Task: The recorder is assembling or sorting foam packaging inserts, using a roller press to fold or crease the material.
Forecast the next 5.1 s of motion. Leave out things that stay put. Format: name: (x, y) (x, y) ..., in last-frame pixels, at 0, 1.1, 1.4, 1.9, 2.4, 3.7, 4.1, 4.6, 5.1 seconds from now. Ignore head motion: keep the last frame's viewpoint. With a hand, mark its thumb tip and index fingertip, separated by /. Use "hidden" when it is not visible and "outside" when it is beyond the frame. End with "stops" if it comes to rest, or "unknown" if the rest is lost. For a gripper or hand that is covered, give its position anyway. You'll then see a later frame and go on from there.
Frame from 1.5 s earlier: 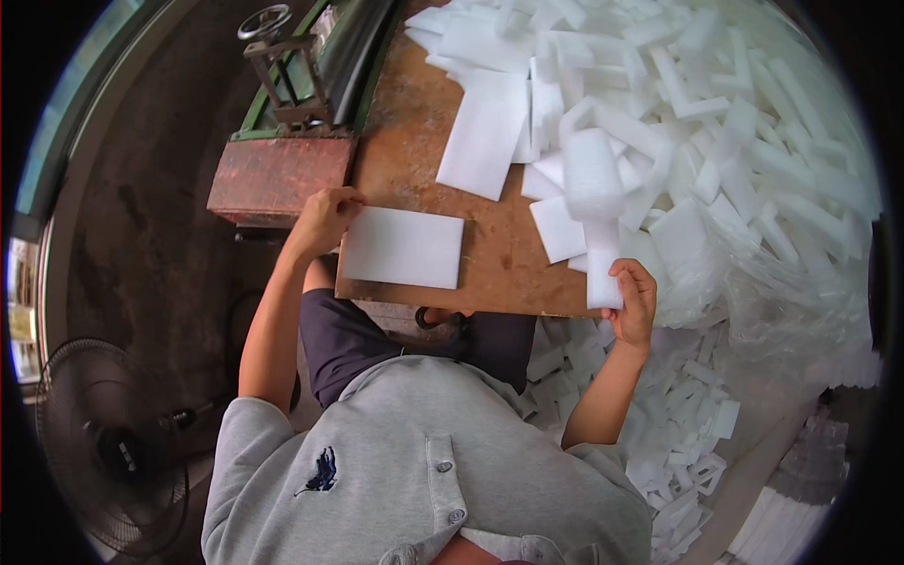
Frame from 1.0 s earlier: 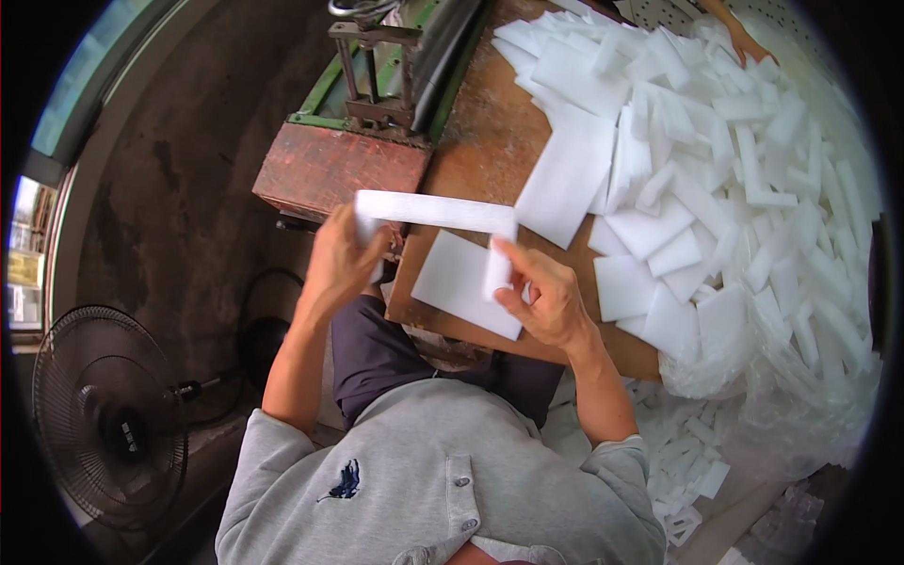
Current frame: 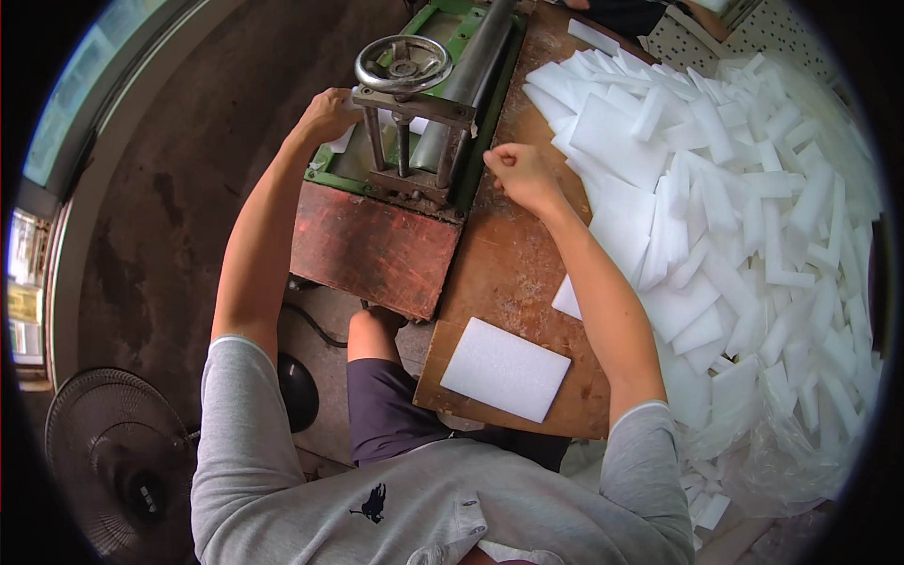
white U-shaped foam piece: (410, 123) (539, 332) (533, 335) (527, 336) (527, 335) hidden hidden hidden hidden
white foam sheet: (619, 233) (619, 233) (619, 233) (619, 233) (619, 233) (588, 257) (506, 339) (511, 344) (511, 344)
white U-shaped foam piece: hidden hidden hidden hidden hidden (727, 282) (727, 282) (686, 357) (451, 307)
left hand: (359, 114)/(351, 98) (485, 338)/(478, 301) (479, 340)/(467, 320) (472, 337)/(461, 323) (475, 342)/(466, 326) (545, 267)/(542, 239) (487, 324)/(502, 281) (513, 333)/(522, 301) (380, 315)/(362, 292)
right hand: (483, 154)/(492, 165) (570, 368)/(583, 381) (565, 370)/(578, 383) (560, 367)/(574, 380) (554, 368)/(569, 379) (727, 382)/(756, 359) (707, 331)/(725, 307) (662, 419)/(675, 408) (500, 400)/(504, 383)

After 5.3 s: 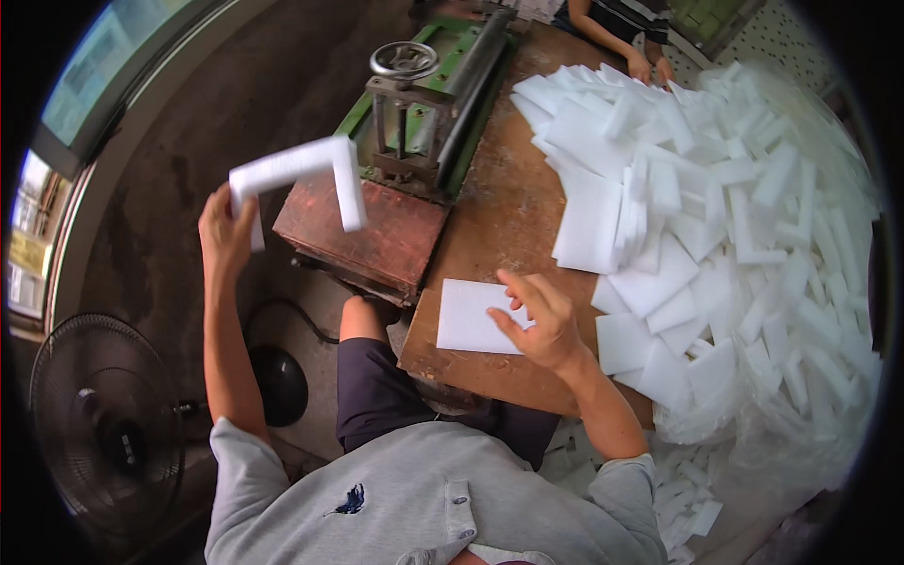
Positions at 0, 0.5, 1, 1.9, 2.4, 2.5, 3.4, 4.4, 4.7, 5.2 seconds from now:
white U-shaped foam piece: (292, 162) (372, 102) (471, 135) (504, 260) (498, 264) (499, 265) (501, 273) hidden hidden hidden
white foam sheet: (586, 223) (586, 223) (586, 223) (586, 223) (586, 223) (586, 223) (586, 223) (586, 223) (575, 218) (493, 330)
white U-shaped foam piece: hidden hidden hidden hidden hidden hidden hidden (752, 191) (752, 191) (700, 143)
left hand: (251, 197)/(242, 185) (344, 107)/(338, 102) (376, 102)/(375, 107) (464, 259)/(444, 235) (459, 261)/(443, 242) (459, 261)/(444, 242) (468, 272)/(461, 231) (559, 250)/(527, 219) (544, 238)/(535, 227) (466, 276)/(465, 259)
right hand: (492, 310)/(500, 273) (499, 184)/(503, 183) (505, 149)/(523, 153) (555, 286)/(565, 289) (544, 287)/(552, 286) (544, 288)/(552, 287) (538, 296)/(552, 309) (748, 413)/(751, 382) (699, 236)/(723, 229) (706, 215)/(708, 235)

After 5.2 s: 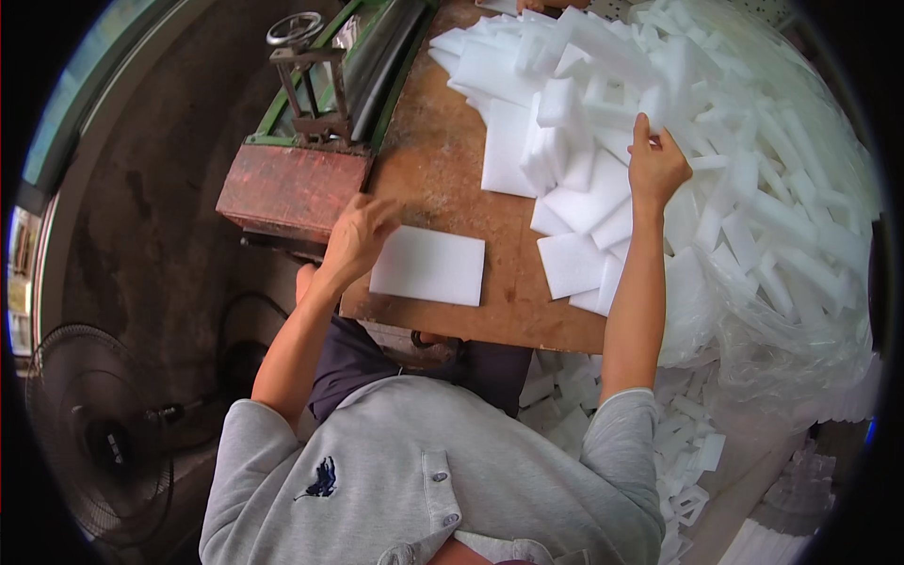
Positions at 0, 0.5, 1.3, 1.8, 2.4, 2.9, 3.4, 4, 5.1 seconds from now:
white U-shaped foam piece: (610, 49) (338, 172) (304, 88) (382, 93) (437, 213) (430, 227) (433, 231) (431, 231) hidden
left hand: (394, 217)/(393, 203) (295, 211)/(283, 184) (269, 97)/(268, 96) (306, 78)/(308, 80) (395, 219)/(383, 197) (391, 233)/(380, 213) (390, 236)/(380, 217) (390, 239)/(381, 227) (503, 123)/(482, 96)
right hand: (634, 120)/(641, 141) (445, 250)/(457, 226) (402, 116)/(413, 126) (417, 102)/(436, 105) (493, 238)/(505, 240) (483, 247)/(498, 252) (482, 246)/(492, 244) (477, 253)/(494, 260) (729, 341)/(727, 301)

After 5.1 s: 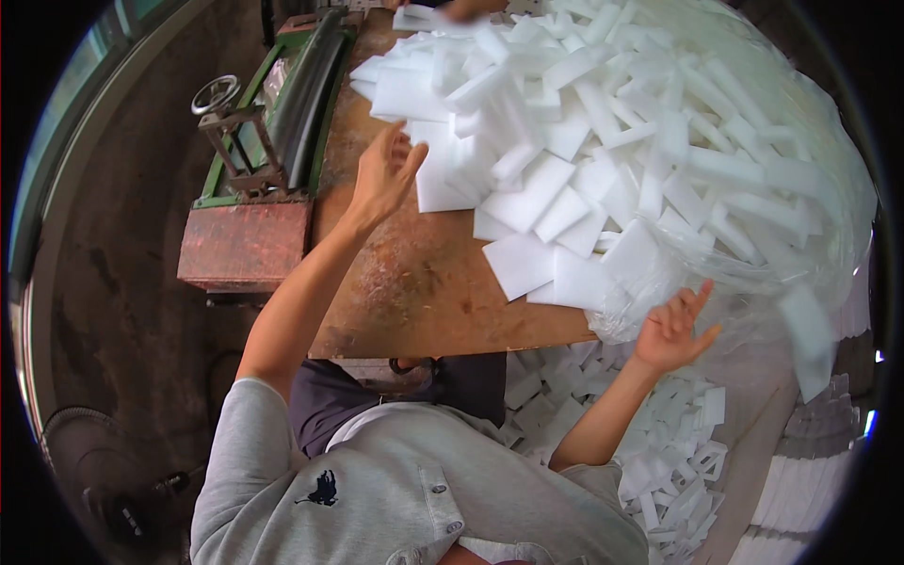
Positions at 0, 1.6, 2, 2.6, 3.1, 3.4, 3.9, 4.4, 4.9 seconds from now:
white foam sheet: (444, 167) (367, 274) stops
white U-shaped foam piece: hidden (194, 217) (215, 142) (273, 142) (364, 160) (368, 226) (374, 233) stops
left hand: (425, 144)/(402, 121) (174, 269)/(168, 264) (190, 163)/(185, 164) (247, 148)/(243, 146) (205, 173)/(208, 167) (326, 238)/(309, 228) (335, 242)/(320, 233) (336, 241)/(319, 240) (339, 246)/(322, 223)
right hand: (696, 300)/(684, 263) (385, 281)/(381, 241) (369, 230)/(373, 207) (325, 150)/(345, 153) (407, 175)/(422, 180) (420, 249)/(436, 256) (418, 257)/(434, 261) (416, 257)/(431, 261) (417, 258)/(437, 266)

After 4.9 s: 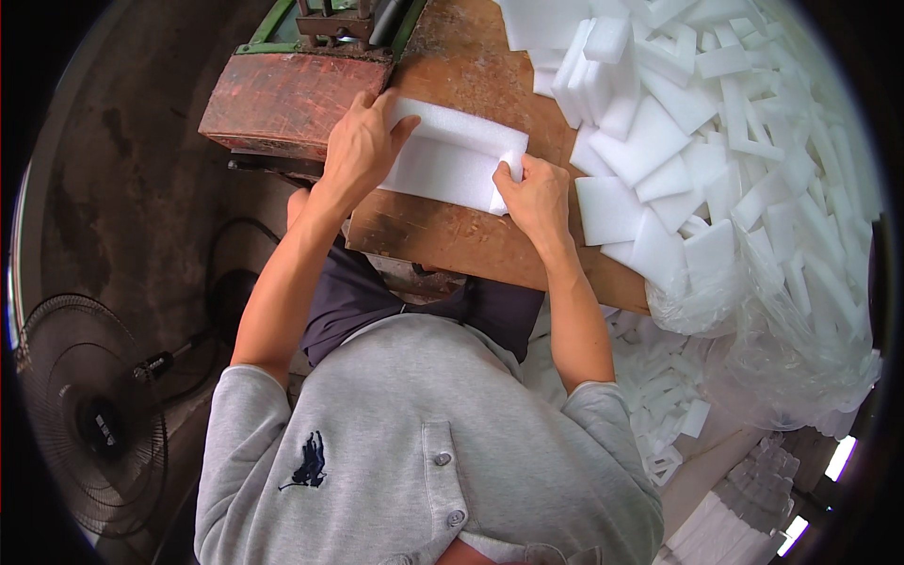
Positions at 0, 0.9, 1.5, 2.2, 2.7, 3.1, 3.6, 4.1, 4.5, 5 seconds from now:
white foam sheet: (441, 169) (530, 197) hidden hidden hidden hidden hidden hidden hidden hidden
white U-shaped foam piece: (460, 126) (539, 145) hidden hidden hidden hidden hidden hidden hidden hidden
white foam sheet: (542, 21) (542, 21) outside (454, 186) stops
white U-shaped foam piece: hidden (614, 51) (614, 51) (613, 53) (619, 43) (351, 94) (224, 1) outside outside (490, 78)
left hand: (416, 123)/(401, 93) (457, 66)/(434, 23) (397, 11)/outside (437, 220)/(454, 181) (426, 138)/(415, 110) (305, 136)/(274, 109) (188, 36)/(182, 44) (272, 1)/(264, 7) outside (351, 67)/(351, 55)
right hand: (503, 163)/(522, 180) (595, 208)/(601, 217) (630, 194)/(645, 182) (599, 129)/(614, 103) (606, 150)/(611, 127) (484, 171)/(480, 121) (494, 112)/(494, 87) (438, 33)/(443, 35) (426, 12)/(446, 21) (548, 124)/(566, 135)

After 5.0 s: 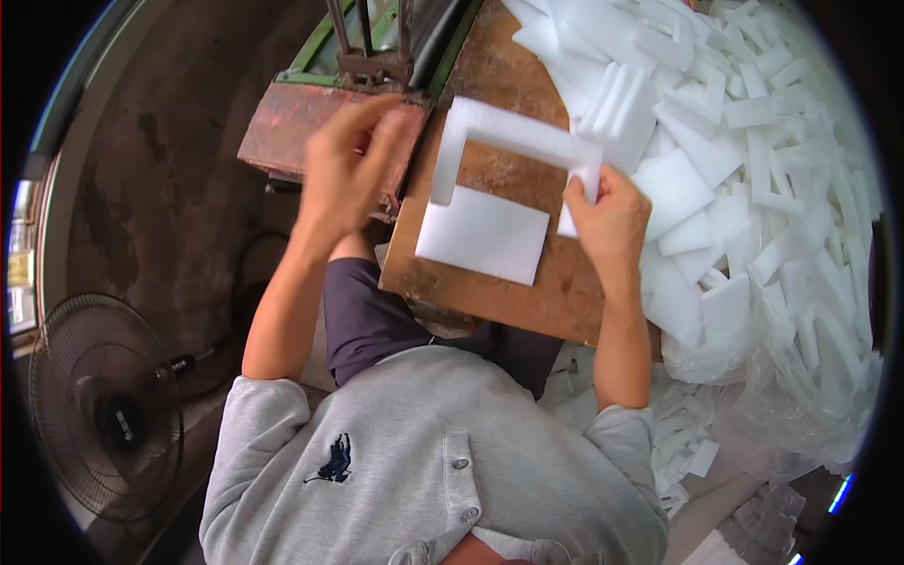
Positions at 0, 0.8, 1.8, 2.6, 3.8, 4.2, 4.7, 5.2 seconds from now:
white foam sheet: (483, 234) (483, 234) (484, 239) (538, 250) hidden hidden hidden hidden
white U-shaped foam piece: (525, 133) (502, 200) (503, 205) (568, 212) hidden hidden hidden hidden
white foam sheet: hidden hidden hidden hidden (511, 263) (509, 284) (509, 284) (480, 234)
white U-shaped foam piece: hidden hidden hidden hidden (698, 79) (687, 148) (446, 192) (267, 32)
left hand: (392, 117)/(392, 101) (443, 189)/(433, 168) (458, 209)/(453, 165) (503, 144)/(491, 102) (489, 293)/(496, 226) (495, 250)/(485, 191) (376, 208)/(364, 197) (225, 67)/(221, 77)
right hand: (579, 179)/(595, 190) (544, 227)/(558, 232) (535, 231)/(551, 240) (599, 263)/(609, 271) (684, 119)/(686, 115) (689, 223)/(689, 201) (525, 291)/(523, 246) (510, 258)/(511, 220)

